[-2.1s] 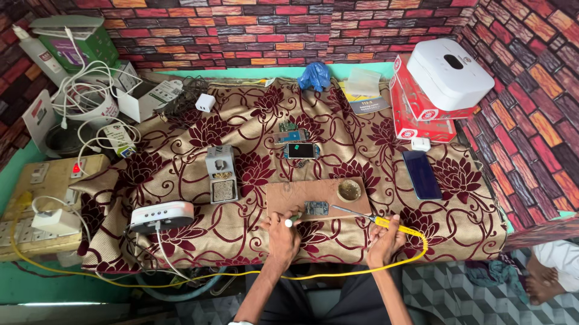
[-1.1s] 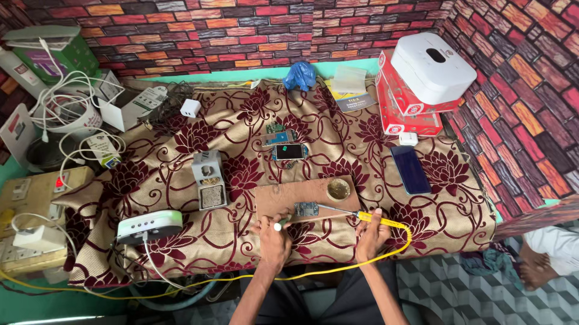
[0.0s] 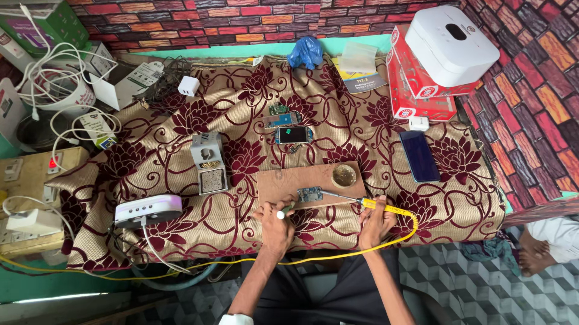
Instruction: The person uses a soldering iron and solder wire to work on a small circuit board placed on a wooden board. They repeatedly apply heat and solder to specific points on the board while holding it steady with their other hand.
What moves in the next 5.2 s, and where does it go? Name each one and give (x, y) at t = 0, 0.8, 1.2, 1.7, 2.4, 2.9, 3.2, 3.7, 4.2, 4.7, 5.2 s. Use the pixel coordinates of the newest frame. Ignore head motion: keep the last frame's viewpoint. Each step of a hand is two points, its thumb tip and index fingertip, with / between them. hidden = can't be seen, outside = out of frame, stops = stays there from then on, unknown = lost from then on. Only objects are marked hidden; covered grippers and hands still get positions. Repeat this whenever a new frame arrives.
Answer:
yellow soldering iron: (368, 203) (355, 180) (342, 181) (359, 186) (367, 196) (372, 194) (391, 188) (366, 194) (372, 190) (372, 202) (367, 204)
right hand: (384, 198)/(372, 202) (347, 173)/(350, 180) (328, 180)/(339, 179) (360, 181)/(362, 187) (376, 191)/(376, 200) (382, 191)/(379, 200) (401, 191)/(397, 195) (361, 193)/(370, 194) (374, 188)/(381, 192) (380, 198)/(376, 204) (377, 202)/(376, 203)

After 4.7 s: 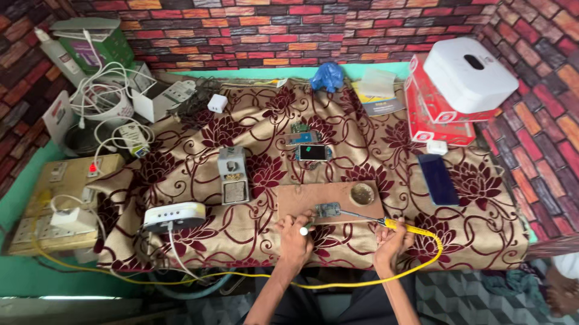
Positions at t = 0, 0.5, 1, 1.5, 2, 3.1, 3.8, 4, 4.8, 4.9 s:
yellow soldering iron: (391, 224) (385, 226) (384, 225) (382, 218) (370, 196) (370, 213) (375, 223) (378, 222) (386, 222) (393, 221)
green and white screwdriver: (308, 227) (305, 227) (305, 227) (304, 227) (303, 228) (302, 227) (300, 216) (301, 211) (306, 211) (306, 212)
right hand: (399, 221)/(395, 225) (396, 224)/(395, 225) (396, 223)/(393, 226) (389, 214)/(390, 221) (360, 193)/(367, 201) (361, 202)/(369, 215) (376, 216)/(383, 227) (381, 216)/(387, 225) (394, 215)/(395, 225) (402, 216)/(400, 224)

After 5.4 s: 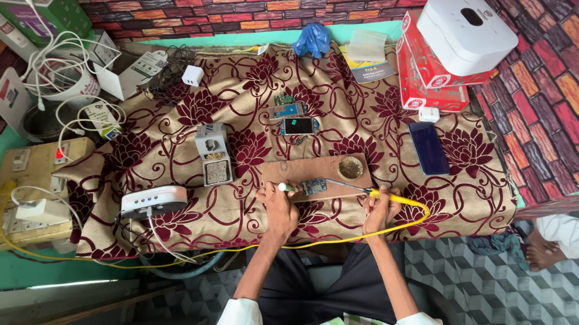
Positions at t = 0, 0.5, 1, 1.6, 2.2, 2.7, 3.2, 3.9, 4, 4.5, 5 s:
yellow soldering iron: (375, 193) (372, 193) (370, 191) (397, 190) (381, 202) (388, 196) (373, 198) (369, 204) (367, 206) (361, 184) (358, 185)
left hand: (290, 204)/(292, 190) (288, 201)/(290, 188) (288, 203)/(289, 187) (288, 203)/(288, 188) (289, 208)/(278, 188) (288, 204)/(288, 189) (290, 205)/(290, 189) (286, 202)/(288, 189) (287, 205)/(291, 190) (285, 201)/(288, 189) (288, 203)/(286, 184)
right hand: (383, 186)/(384, 197) (381, 185)/(382, 196) (379, 184)/(379, 194) (403, 188)/(405, 192) (380, 197)/(387, 202) (398, 192)/(391, 199) (380, 194)/(380, 203) (374, 203)/(375, 209) (372, 202)/(376, 212) (349, 180)/(357, 187) (348, 178)/(356, 186)

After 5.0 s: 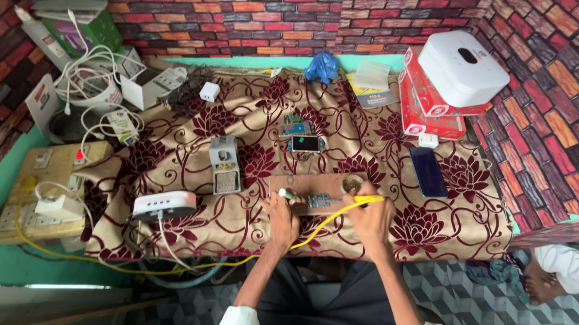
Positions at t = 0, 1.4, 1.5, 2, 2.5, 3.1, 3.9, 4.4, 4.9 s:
yellow soldering iron: (359, 200) (376, 213) (376, 214) (373, 214) (373, 216) (363, 207) (352, 180) (356, 189) (368, 194)
green and white screwdriver: (289, 195) (288, 197) (288, 198) (288, 197) (290, 196) (289, 194) (270, 189) (282, 195) (299, 194)
left hand: (292, 215)/(291, 196) (290, 215)/(293, 199) (290, 216)/(292, 199) (289, 214)/(294, 199) (291, 216)/(294, 200) (290, 212)/(296, 196) (258, 190)/(270, 187) (287, 201)/(291, 195) (295, 209)/(298, 197)
right hand: (350, 192)/(358, 200) (383, 206)/(386, 213) (384, 207)/(387, 213) (380, 209)/(383, 214) (381, 211)/(382, 221) (360, 199)/(368, 215) (339, 181)/(357, 180) (346, 189)/(353, 181) (353, 188)/(363, 194)

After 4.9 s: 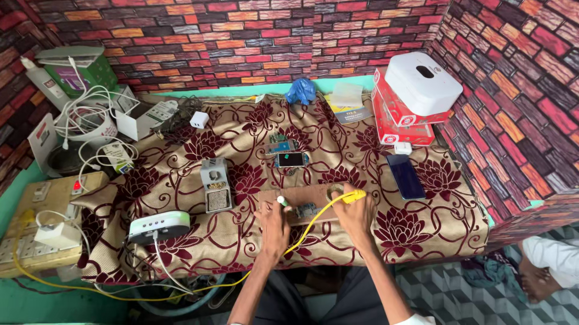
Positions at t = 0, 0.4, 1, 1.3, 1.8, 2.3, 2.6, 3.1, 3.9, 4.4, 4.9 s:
yellow soldering iron: (348, 199) (350, 213) (360, 218) (358, 218) (358, 222) (360, 223) (369, 221) (366, 210) (361, 201) (363, 219) (355, 218)
right hand: (335, 194)/(344, 199) (350, 206)/(361, 218) (365, 212)/(364, 219) (364, 213)/(365, 219) (362, 216)/(365, 223) (364, 217)/(367, 223) (375, 214)/(374, 217) (369, 204)/(373, 216) (361, 196)/(367, 205) (369, 210)/(370, 217) (361, 212)/(363, 217)

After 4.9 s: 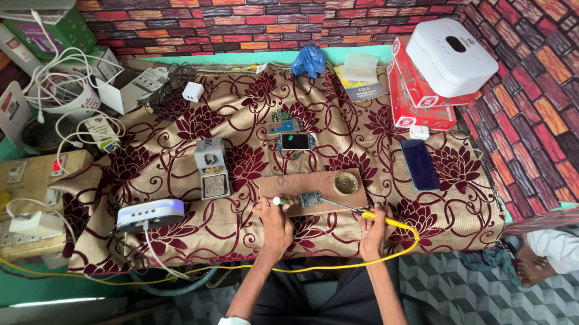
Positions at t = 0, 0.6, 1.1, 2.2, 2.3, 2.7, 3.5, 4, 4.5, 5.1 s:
yellow soldering iron: (368, 214) (368, 213) (360, 204) (364, 210) (363, 209) (376, 230) (371, 209) (370, 222) (365, 217) (386, 212)
right hand: (375, 207)/(377, 213) (376, 209)/(374, 212) (363, 195)/(371, 209) (373, 201)/(370, 207) (372, 199)/(369, 207) (387, 222)/(385, 229) (380, 205)/(380, 212) (379, 214)/(380, 229) (374, 211)/(375, 222) (397, 208)/(394, 221)

